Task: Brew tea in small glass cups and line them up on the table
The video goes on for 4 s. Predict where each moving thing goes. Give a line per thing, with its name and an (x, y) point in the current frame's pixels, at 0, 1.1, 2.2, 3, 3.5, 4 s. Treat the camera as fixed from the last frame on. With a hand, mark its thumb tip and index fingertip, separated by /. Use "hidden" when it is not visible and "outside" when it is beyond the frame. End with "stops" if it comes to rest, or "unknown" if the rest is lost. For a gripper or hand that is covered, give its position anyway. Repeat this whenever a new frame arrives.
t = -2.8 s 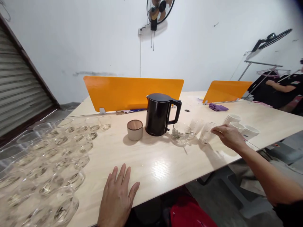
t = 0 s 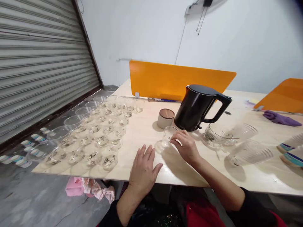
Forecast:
beige ceramic tea canister: (165, 119) (164, 119) (172, 156) (168, 159) (170, 159) (170, 160)
round wooden lid: (167, 113) (166, 112) (177, 151) (176, 148) (196, 156) (200, 158)
left hand: (161, 163)/(155, 149) (162, 163)/(156, 150) (164, 168)/(159, 146) (179, 172)/(165, 144) stops
right hand: (171, 139)/(172, 143) (164, 114)/(167, 106) (170, 159)/(173, 136) (169, 151)/(171, 135) (189, 157)/(194, 144) unknown

